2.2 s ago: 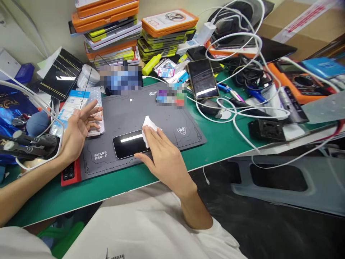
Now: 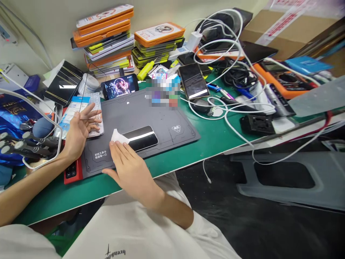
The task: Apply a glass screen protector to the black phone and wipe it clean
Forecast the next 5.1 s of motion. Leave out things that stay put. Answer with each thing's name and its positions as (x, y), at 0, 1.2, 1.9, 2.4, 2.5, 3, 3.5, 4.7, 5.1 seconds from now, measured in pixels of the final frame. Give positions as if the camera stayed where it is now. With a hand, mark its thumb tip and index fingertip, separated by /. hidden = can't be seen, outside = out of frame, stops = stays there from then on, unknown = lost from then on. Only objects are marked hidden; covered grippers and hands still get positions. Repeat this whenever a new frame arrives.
white cleaning wipe: (119, 140) (120, 139) (127, 144) (128, 142) (131, 144) (133, 140) (132, 138) (148, 138) (147, 127)
right hand: (102, 170)/(109, 145) (106, 163)/(112, 142) (115, 165)/(121, 146) (117, 163)/(121, 140) (120, 167)/(123, 141) (122, 162)/(126, 139) (124, 158)/(126, 133) (136, 158)/(142, 135) (137, 145)/(141, 126)

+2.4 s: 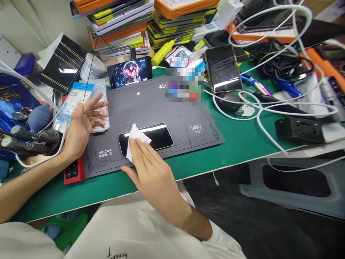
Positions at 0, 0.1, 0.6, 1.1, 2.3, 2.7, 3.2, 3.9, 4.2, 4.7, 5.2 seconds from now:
white cleaning wipe: (136, 140) (140, 144) (142, 140) (142, 136) (160, 137) (160, 124) (163, 123) (166, 128) (166, 132) (163, 135) (161, 137)
right hand: (122, 164)/(128, 138) (125, 168)/(131, 141) (128, 163)/(134, 138) (130, 159)/(135, 132) (144, 159)/(154, 134) (146, 145)/(153, 123) (147, 142)/(155, 119) (150, 149)/(159, 124) (151, 152)/(161, 125) (149, 157)/(158, 130) (144, 161)/(155, 132)

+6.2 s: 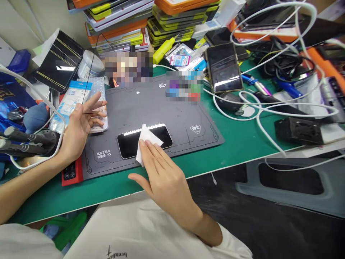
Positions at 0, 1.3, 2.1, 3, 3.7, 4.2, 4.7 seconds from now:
white cleaning wipe: (147, 142) (125, 134) (123, 147) (122, 143) (195, 123) (200, 123) (200, 123)
glass screen protector: (102, 75) (98, 73) (99, 76) (96, 74) (149, 126) (148, 136) (148, 138)
left hand: (78, 99)/(102, 96) (74, 97)/(99, 93) (73, 99)/(99, 93) (74, 98)/(99, 92) (119, 149)/(129, 120) (123, 153)/(137, 128) (125, 155)/(138, 132)
right hand: (129, 168)/(140, 141) (108, 165)/(116, 139) (104, 178)/(113, 150) (124, 162)/(116, 150) (191, 130)/(186, 109) (182, 133)/(177, 116) (185, 135)/(172, 122)

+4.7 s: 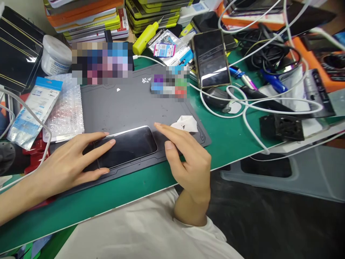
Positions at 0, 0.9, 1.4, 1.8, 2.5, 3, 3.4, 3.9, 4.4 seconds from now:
left hand: (103, 168)/(116, 141) (106, 169)/(115, 145) (106, 169)/(117, 144) (107, 169)/(117, 143) (108, 171)/(117, 144) (108, 170)/(116, 147) (108, 169)/(115, 146) (108, 169)/(114, 147) (109, 172)/(111, 136)
right hand: (169, 142)/(153, 129) (161, 142)/(146, 135) stops

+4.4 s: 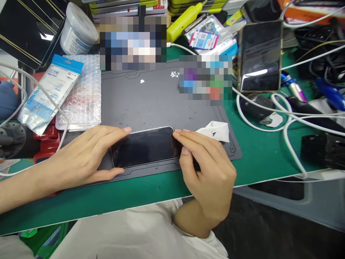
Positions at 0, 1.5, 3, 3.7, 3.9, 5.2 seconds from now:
left hand: (123, 170)/(131, 131) (122, 167)/(133, 132) (121, 169)/(124, 128) (121, 169)/(121, 128) (120, 166)/(120, 125) (121, 166)/(123, 132)
right hand: (185, 147)/(170, 135) (184, 148)/(168, 134) (181, 147)/(166, 135) (112, 176)/(115, 148) (105, 180)/(109, 150) (195, 147)/(201, 129)

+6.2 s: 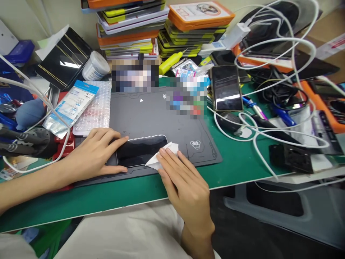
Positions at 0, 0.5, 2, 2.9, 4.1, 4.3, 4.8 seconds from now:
white cleaning wipe: (162, 155) (163, 151) (136, 147) (149, 143) (147, 157) (164, 155) (155, 140)
left hand: (125, 167)/(128, 138) (126, 166)/(130, 137) (117, 149)/(129, 136) stops
right hand: (161, 167)/(155, 155) (158, 165)/(154, 148) (130, 161)/(127, 149) (141, 156)/(135, 142) (141, 173)/(136, 159) (160, 170)/(154, 153) (140, 152)/(144, 136)

